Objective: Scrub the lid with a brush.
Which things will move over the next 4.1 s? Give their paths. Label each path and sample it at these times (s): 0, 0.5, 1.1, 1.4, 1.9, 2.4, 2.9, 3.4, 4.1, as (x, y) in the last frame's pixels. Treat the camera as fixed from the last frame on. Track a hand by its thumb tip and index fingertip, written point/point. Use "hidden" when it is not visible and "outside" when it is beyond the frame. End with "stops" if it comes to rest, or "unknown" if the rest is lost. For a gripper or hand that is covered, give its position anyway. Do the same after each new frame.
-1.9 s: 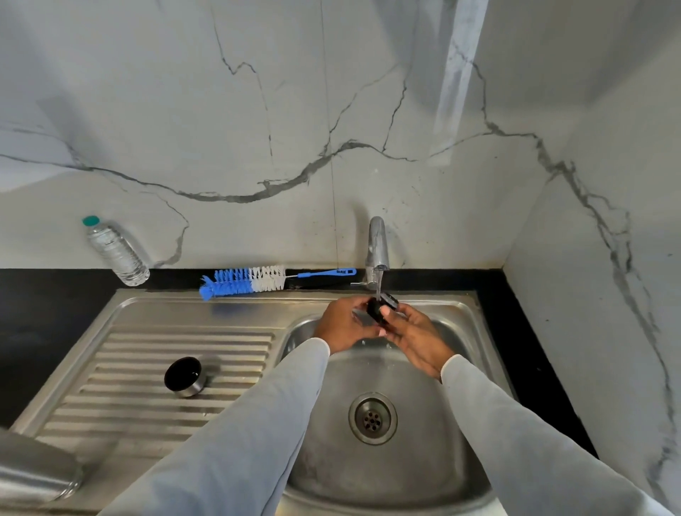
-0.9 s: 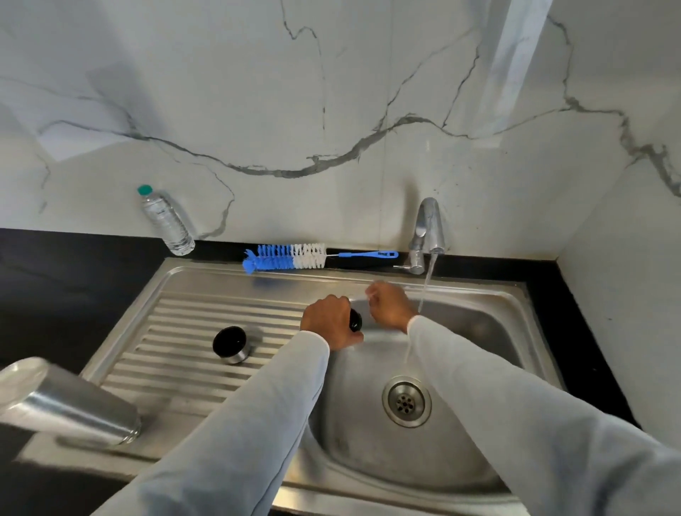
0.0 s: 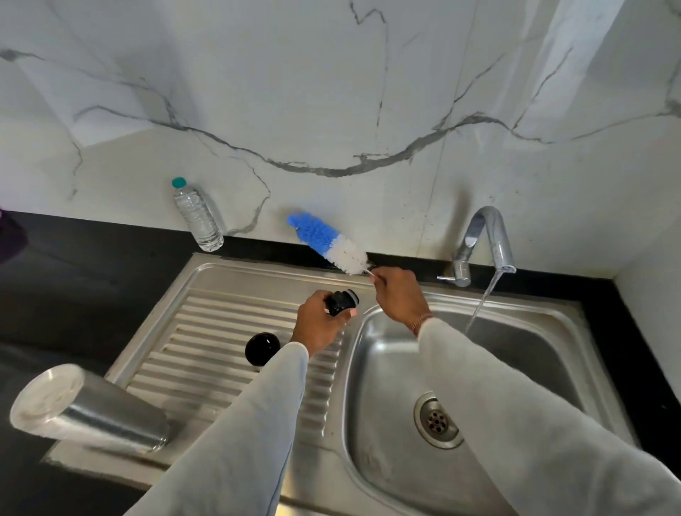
black plastic stopper lid: (342, 302) (378, 304) (384, 303) (390, 308) (414, 326) (400, 306) (402, 311) (407, 306) (392, 304)
blue and white bottle brush: (347, 255) (420, 307) (434, 329) (441, 332) (448, 320) (459, 338) (463, 342) (456, 331) (471, 363)
left hand: (356, 311)/(337, 301) (400, 316)/(390, 293) (399, 314)/(400, 300) (391, 306)/(405, 299) (412, 318)/(423, 312) (394, 302)/(411, 304) (421, 332)/(411, 309) (436, 319)/(400, 282) (412, 315)/(385, 285)
right hand: (376, 276)/(373, 286) (461, 355)/(437, 329) (463, 367)/(453, 377) (462, 366)/(454, 381) (465, 355)/(445, 354) (471, 371)/(450, 371) (476, 374)/(478, 397) (481, 380)/(463, 369) (504, 418)/(486, 388)

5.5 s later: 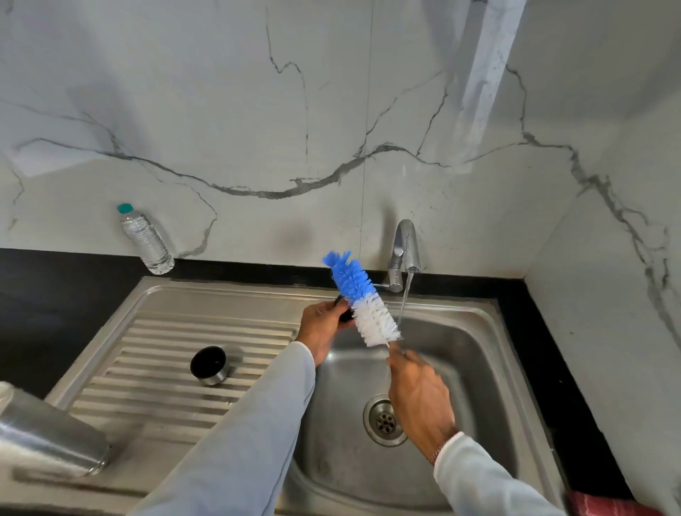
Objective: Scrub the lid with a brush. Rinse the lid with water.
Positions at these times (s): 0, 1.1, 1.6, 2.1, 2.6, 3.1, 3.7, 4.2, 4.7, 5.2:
black plastic stopper lid: (344, 311) (314, 313) (262, 303) (268, 299) (317, 305) (403, 323) (401, 316) stops
blue and white bottle brush: (376, 321) (344, 314) (272, 269) (286, 269) stops
left hand: (353, 300)/(355, 306) (306, 301)/(322, 316) (248, 296)/(267, 309) (257, 292)/(273, 307) (310, 298)/(320, 311) (414, 338)/(402, 318) (388, 308)/(398, 317) (386, 317)/(404, 327) (388, 308)/(394, 310) (404, 318)/(397, 305)
right hand: (403, 372)/(389, 346) (365, 338)/(361, 354) (301, 278)/(296, 279) (320, 271)/(315, 268) (328, 340)/(332, 325) (409, 348)/(414, 311) (393, 328)/(402, 305) (390, 326)/(393, 310) (393, 331)/(397, 299) (393, 335)/(409, 306)

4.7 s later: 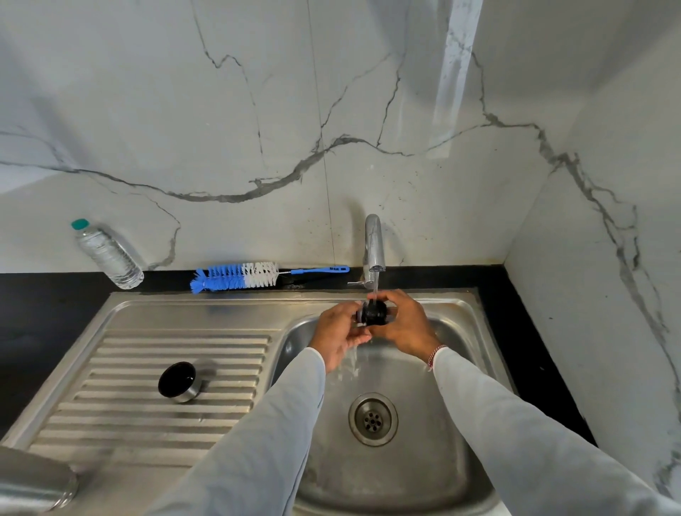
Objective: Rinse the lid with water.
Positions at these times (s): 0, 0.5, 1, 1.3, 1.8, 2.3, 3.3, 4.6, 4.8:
black plastic stopper lid: (373, 313) (375, 314) (374, 317) (373, 309) (376, 315) (380, 338) (222, 399) hidden hidden
left hand: (360, 308)/(367, 309) (376, 317)/(369, 304) (370, 309)/(368, 304) (360, 302)/(366, 314) (355, 309)/(366, 316) (353, 370)/(349, 348) (204, 417)/(210, 421) (113, 436)/(112, 425) (135, 430)/(128, 418)
right hand: (366, 332)/(368, 298) (366, 336)/(381, 304) (367, 336)/(377, 307) (367, 325)/(377, 297) (369, 335)/(374, 302) (369, 358)/(368, 326) (229, 420)/(224, 382) (163, 407)/(186, 352) (169, 402)/(187, 364)

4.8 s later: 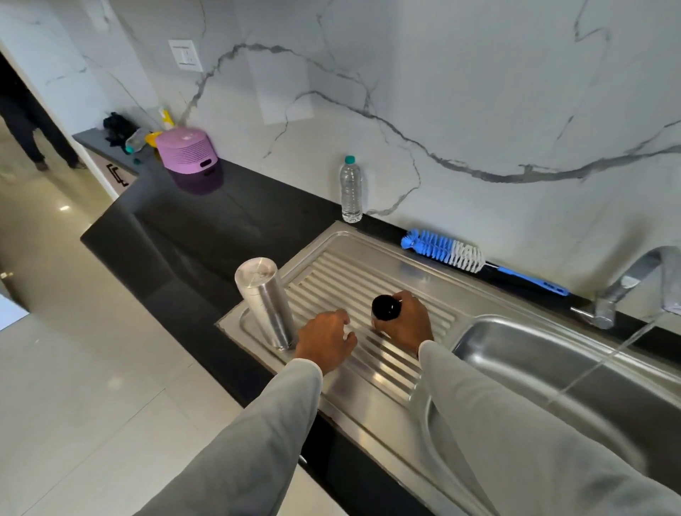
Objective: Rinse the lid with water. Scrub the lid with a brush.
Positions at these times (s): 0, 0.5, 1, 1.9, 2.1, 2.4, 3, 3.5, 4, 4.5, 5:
steel cup lid with black lining: (386, 310) (478, 333) (469, 302) (455, 287) (461, 288) (490, 294) (504, 296) (521, 302) (508, 311) (511, 307) (503, 311)
blue and white bottle brush: (468, 257) (468, 257) (470, 258) (494, 255) (564, 315) (588, 350) (571, 351) (582, 363) (588, 354) (580, 366) (586, 356)
left hand: (352, 330)/(346, 319) (475, 315)/(476, 337) (475, 288)/(470, 305) (449, 273)/(457, 286) (455, 277)/(464, 289) (491, 281)/(498, 302) (511, 279)/(509, 297) (527, 280)/(522, 302) (518, 294)/(509, 315) (521, 283)/(510, 309) (515, 294)/(500, 319)
right hand: (372, 324)/(392, 303) (461, 352)/(486, 328) (520, 278)/(524, 268) (548, 292)/(537, 275) (654, 373)/(638, 345) outside/(672, 389) (649, 396)/(636, 421) (667, 411)/(649, 436) outside (669, 411)/(646, 441) outside

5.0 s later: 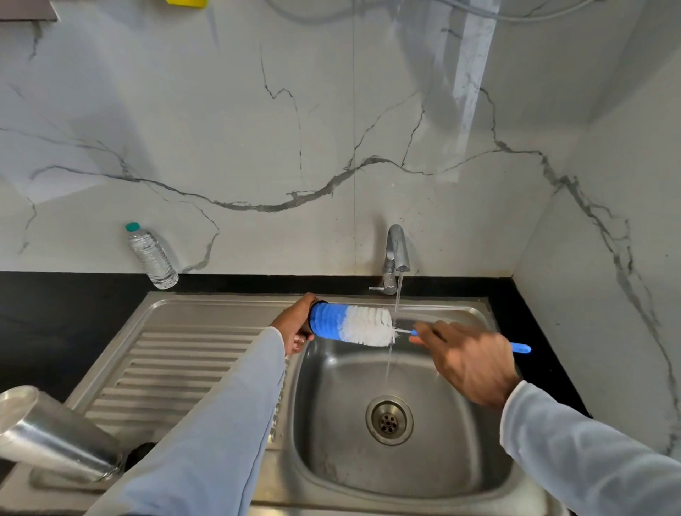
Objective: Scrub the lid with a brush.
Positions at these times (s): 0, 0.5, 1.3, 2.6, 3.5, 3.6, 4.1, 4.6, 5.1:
steel cup lid with black lining: (313, 317) (311, 327) (290, 301) hidden (313, 313) (319, 315) (327, 328) (324, 323) (320, 318)
blue and white bottle brush: (369, 326) (368, 336) (386, 322) (339, 317) (346, 326) (350, 324) (338, 305) (335, 312) (339, 320)
left hand: (316, 299)/(314, 324) (318, 310)/(310, 333) (294, 276)/(298, 293) (302, 279)/(325, 290) (312, 298)/(320, 300) (316, 304)/(323, 304) (279, 287)/(320, 299) (266, 287)/(306, 290) (275, 267)/(315, 272)
right hand: (422, 337)/(428, 333) (416, 344)/(423, 343) (425, 340)/(427, 348) (372, 348)/(368, 337) (366, 368)/(383, 395) (368, 365)/(383, 394) (361, 337)/(362, 334) (364, 346)/(365, 333) (368, 351)/(373, 361)

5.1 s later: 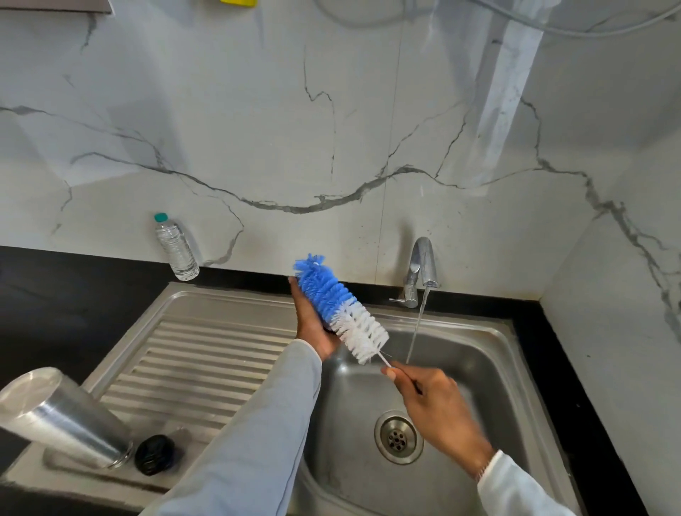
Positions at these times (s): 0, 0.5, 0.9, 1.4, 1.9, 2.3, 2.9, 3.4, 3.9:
blue and white bottle brush: (361, 332) (372, 333) (374, 340) (368, 339) (363, 345) (371, 341) (371, 324) (357, 323) (366, 333)
left hand: (299, 271)/(338, 279) (337, 280)/(352, 293) (355, 294)/(359, 305) (301, 296)/(341, 302) (297, 281)/(331, 288) (325, 283)/(335, 300) (343, 306)/(344, 311) (325, 302)/(340, 312) (323, 293)/(331, 305)
right hand: (390, 368)/(393, 378) (393, 373)/(393, 388) (390, 374)/(397, 403) (393, 387)/(389, 365) (391, 390)/(387, 398) (394, 386)/(404, 415) (388, 370)/(381, 372) (378, 365)/(389, 395) (386, 375)/(400, 405)

